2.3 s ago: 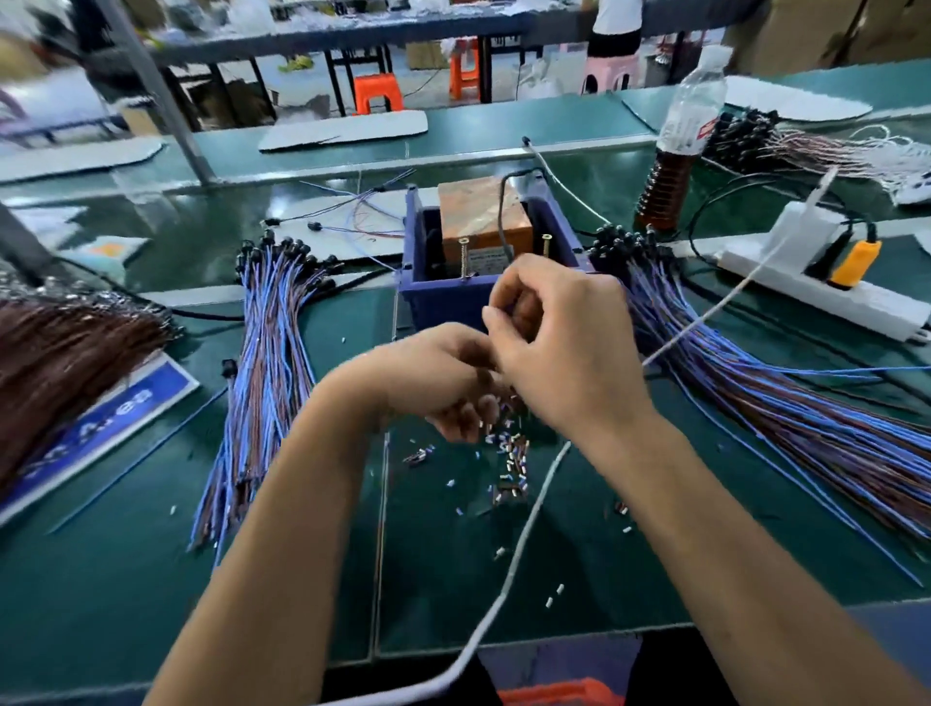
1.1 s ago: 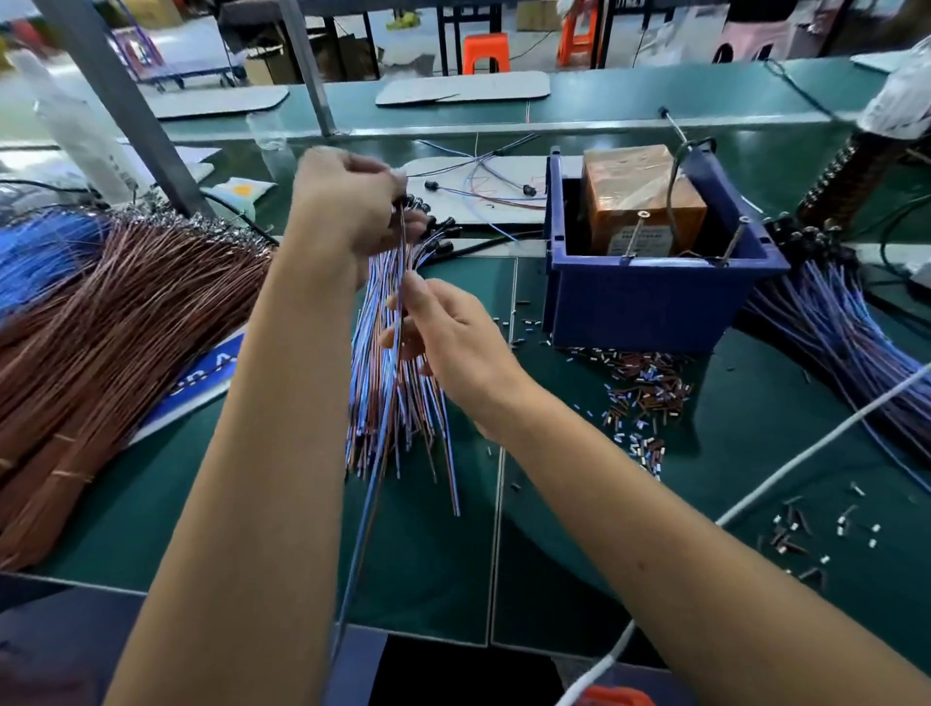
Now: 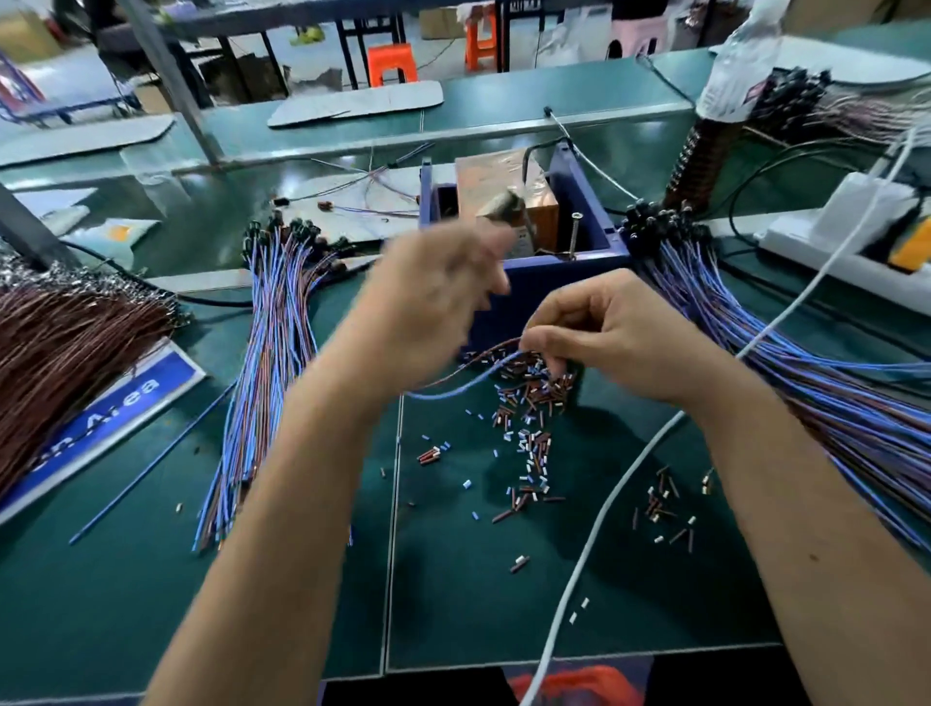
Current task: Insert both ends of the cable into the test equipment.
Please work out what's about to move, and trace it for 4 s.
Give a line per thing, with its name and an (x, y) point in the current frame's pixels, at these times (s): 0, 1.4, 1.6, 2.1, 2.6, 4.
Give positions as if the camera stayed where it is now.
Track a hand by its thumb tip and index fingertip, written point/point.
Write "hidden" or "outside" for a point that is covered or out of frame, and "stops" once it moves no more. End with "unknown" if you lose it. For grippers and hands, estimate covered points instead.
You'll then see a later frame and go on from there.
blue and brown cable with small lamp: (415, 393) (432, 439) (431, 440) (429, 442) (400, 426) (401, 432)
left hand: (493, 226)/(496, 286) (512, 326)/(515, 336) (512, 338)/(516, 351) (513, 326)/(511, 340) (507, 306)/(508, 328) (463, 276)/(471, 275)
right hand: (523, 341)/(531, 355) (569, 312)/(560, 335) (578, 289)/(555, 330) (565, 318)/(562, 328) (552, 305)/(539, 305) (608, 262)/(591, 252)

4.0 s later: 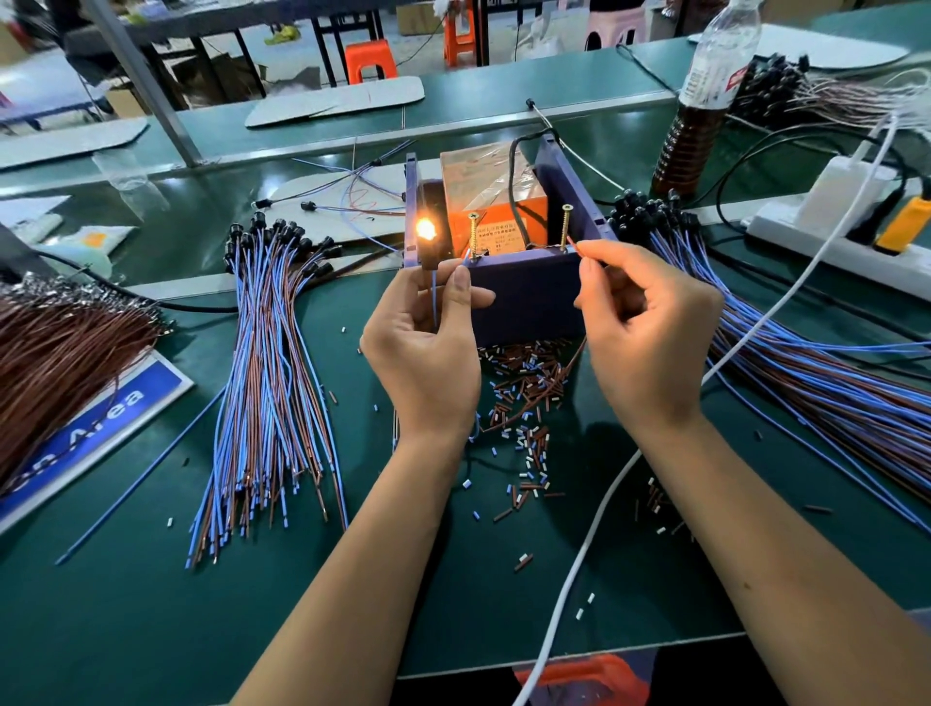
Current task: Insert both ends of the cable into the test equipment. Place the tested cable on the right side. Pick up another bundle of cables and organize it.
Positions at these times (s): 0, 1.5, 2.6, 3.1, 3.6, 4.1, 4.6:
blue and brown cable with small lamp: (397, 434) (818, 346) (767, 337) hidden hidden hidden hidden
left hand: (454, 272)/(462, 270) (733, 251)/(756, 251) (708, 255)/(671, 292) (495, 370)/(533, 392) (318, 326)/(273, 328) (275, 334)/(258, 338) (260, 325)/(242, 328)
right hand: (600, 252)/(583, 243) outside (817, 329)/(813, 331) (536, 303)/(527, 304) (338, 387)/(330, 376) (328, 393)/(328, 387) (326, 406)/(330, 395)

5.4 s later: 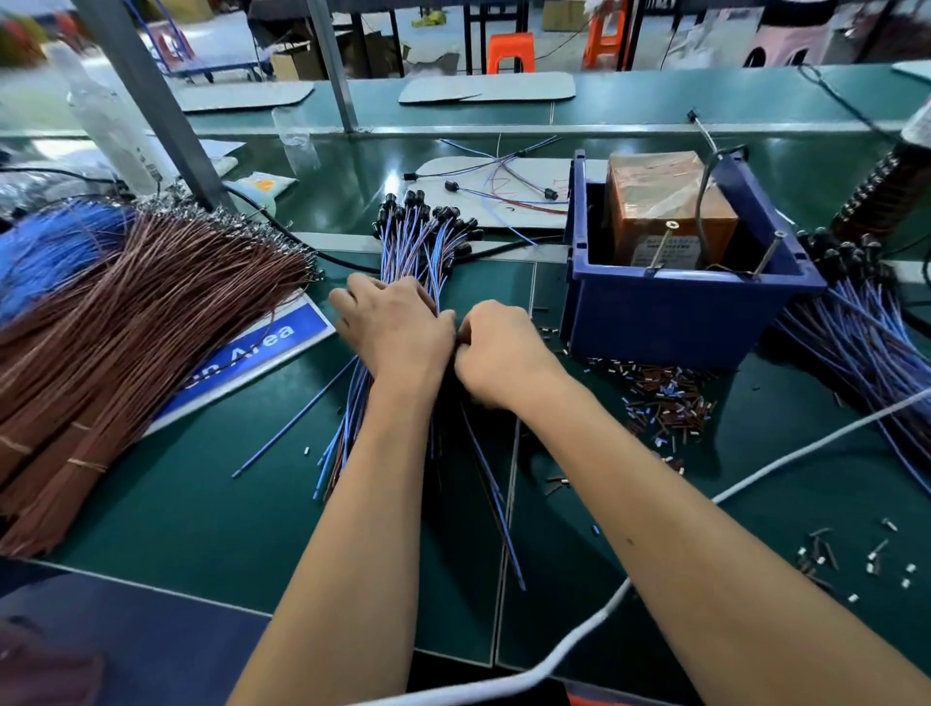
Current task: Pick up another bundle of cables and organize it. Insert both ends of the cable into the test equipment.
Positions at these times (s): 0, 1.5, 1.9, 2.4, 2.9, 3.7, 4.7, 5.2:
blue and brown cable with small lamp: hidden (540, 379) (681, 308) (653, 345) (632, 342) (638, 336) (639, 316) (641, 315)
left hand: (445, 305)/(425, 302) (600, 226)/(616, 277) (679, 317)/(669, 341) (671, 346)/(647, 364) (651, 340)/(647, 356) (651, 347)/(649, 365) (659, 324)/(659, 345) (664, 306)/(674, 327)
right hand: (474, 354)/(460, 366) (650, 335)/(645, 352) (685, 337)/(673, 345) (683, 350)/(681, 358) (697, 334)/(691, 361) (703, 335)/(701, 349) (679, 333)/(675, 319) (721, 313)/(704, 313)

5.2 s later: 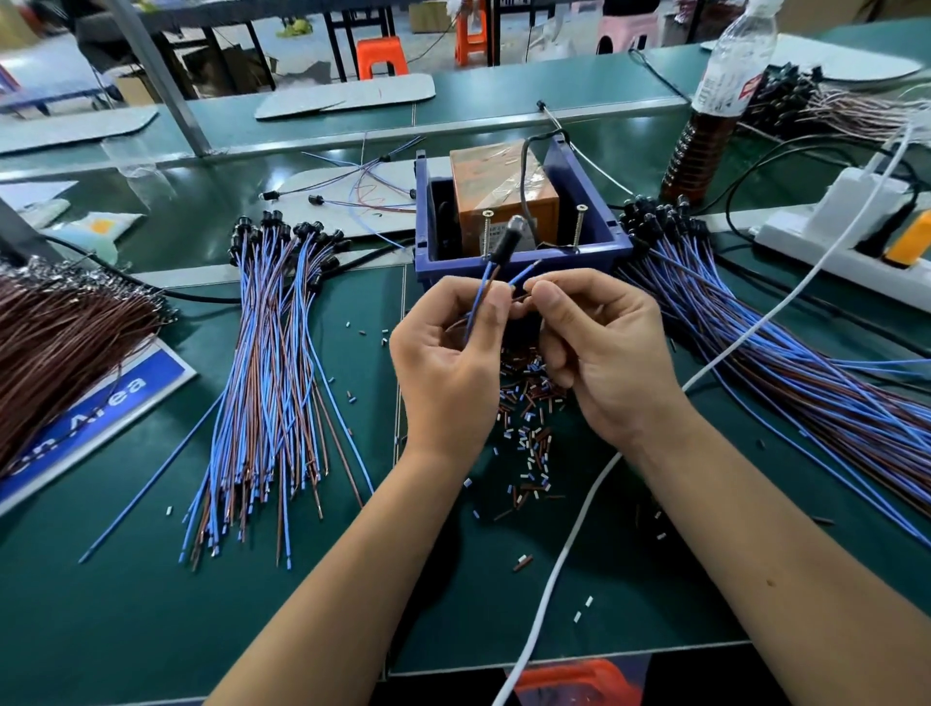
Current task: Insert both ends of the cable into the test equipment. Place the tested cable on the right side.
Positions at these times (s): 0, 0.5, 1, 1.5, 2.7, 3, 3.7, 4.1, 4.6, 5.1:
blue and brown cable with small lamp: (476, 303) (398, 428) (443, 309) (444, 305) outside (858, 326) (782, 342) hidden hidden hidden
left hand: (495, 291)/(507, 309) (445, 274)/(454, 262) (469, 273)/(478, 264) (465, 276)/(477, 268) outside (818, 248)/(844, 241) (701, 257)/(666, 257) (708, 259)/(697, 259) (764, 294)/(751, 311) (372, 319)/(376, 326)
right hand: (540, 289)/(529, 292) (615, 244)/(607, 244) (596, 245)/(584, 248) (596, 245)/(584, 250) outside (880, 306)/(872, 300) (809, 358)/(823, 368) (728, 362)/(771, 329) (797, 301)/(808, 264) (403, 283)/(392, 287)

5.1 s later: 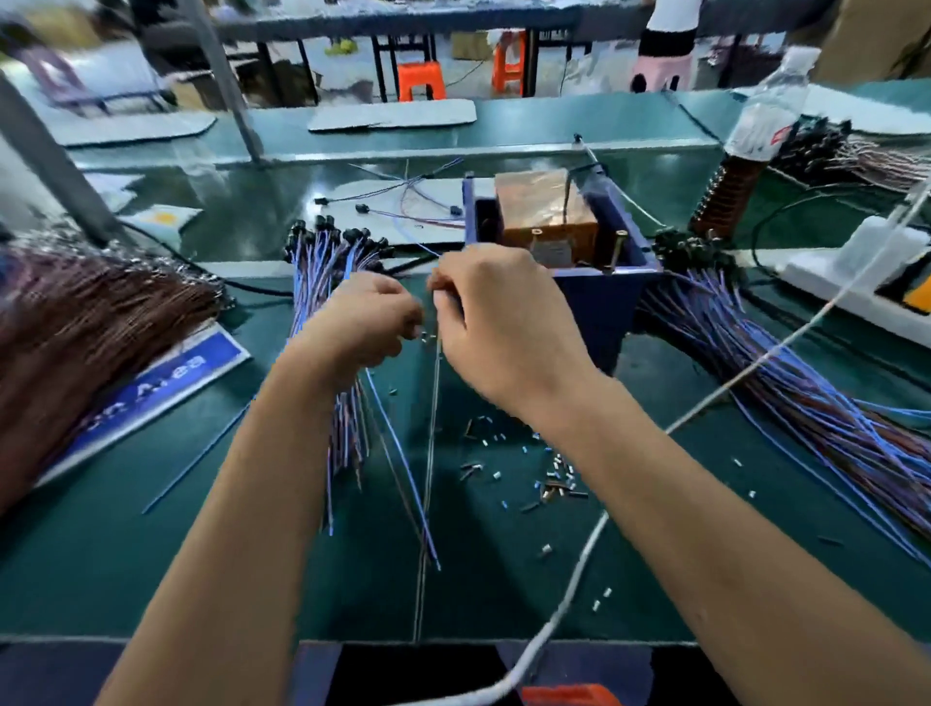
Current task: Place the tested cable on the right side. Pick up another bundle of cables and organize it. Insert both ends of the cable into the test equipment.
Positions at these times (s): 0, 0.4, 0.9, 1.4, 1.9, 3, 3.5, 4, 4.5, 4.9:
blue and brown cable with small lamp: hidden hidden hidden (343, 240) (450, 386) (551, 338) (545, 339) (509, 315) (534, 336) (550, 320)
left hand: (413, 320)/(417, 326) (345, 270)/(302, 257) (300, 256)/(287, 254) (265, 136)/(254, 137) (506, 265)/(520, 301) (563, 337)/(554, 349) (558, 341)/(560, 352) (519, 321)/(519, 339) (547, 344)/(548, 350) (567, 326)/(566, 336)
right hand: (451, 288)/(439, 291) (355, 324)/(352, 325) (335, 297)/(353, 292) (376, 262)/(364, 277) (556, 347)/(559, 351) (591, 329)/(584, 348) (583, 337)/(573, 356) (583, 347)/(582, 345) (576, 340)/(575, 351) (583, 320)/(583, 315)

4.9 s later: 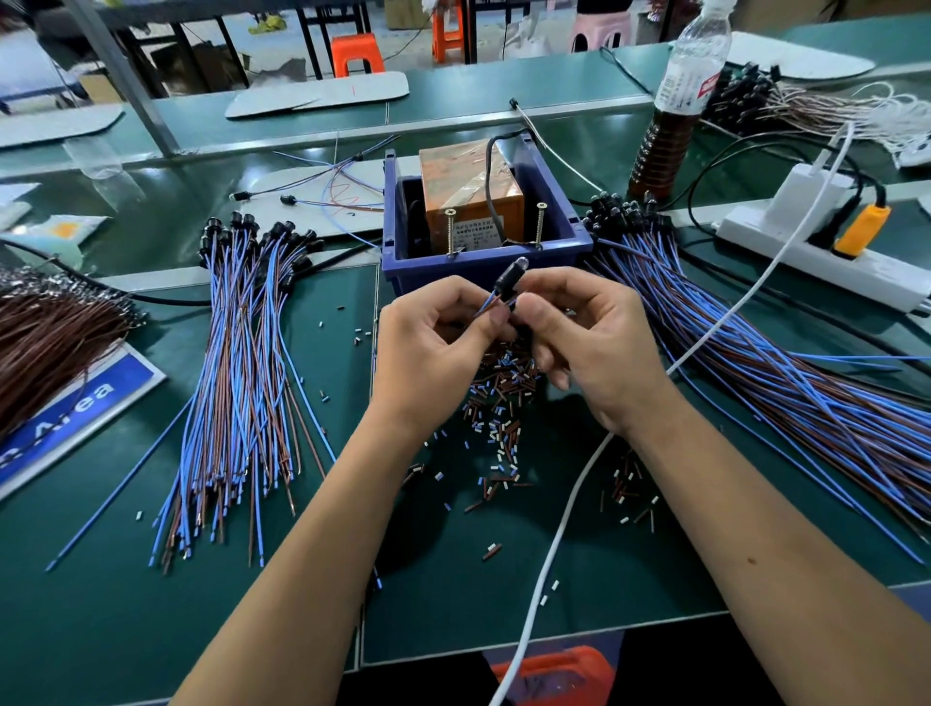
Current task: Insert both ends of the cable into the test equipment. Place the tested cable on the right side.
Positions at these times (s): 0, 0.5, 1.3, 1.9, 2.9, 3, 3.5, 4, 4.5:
blue and brown cable with small lamp: (484, 306) (484, 296) (452, 404) (453, 408) (453, 409) (454, 408) (577, 423) (914, 410) (764, 258)
left hand: (503, 310)/(504, 320) (503, 296)/(506, 308) (405, 269)/(418, 258) (419, 271)/(429, 255) (422, 276)/(436, 265) (423, 278)/(438, 264) (579, 255)/(606, 258) (782, 322)/(807, 312) (688, 192)/(709, 186)
right hand: (519, 302)/(518, 297) (531, 292)/(519, 295) (585, 248)/(572, 239) (567, 246)/(551, 239) (565, 249)/(549, 244) (565, 249)/(549, 243) (705, 238)/(704, 220) outside (798, 270)/(789, 279)

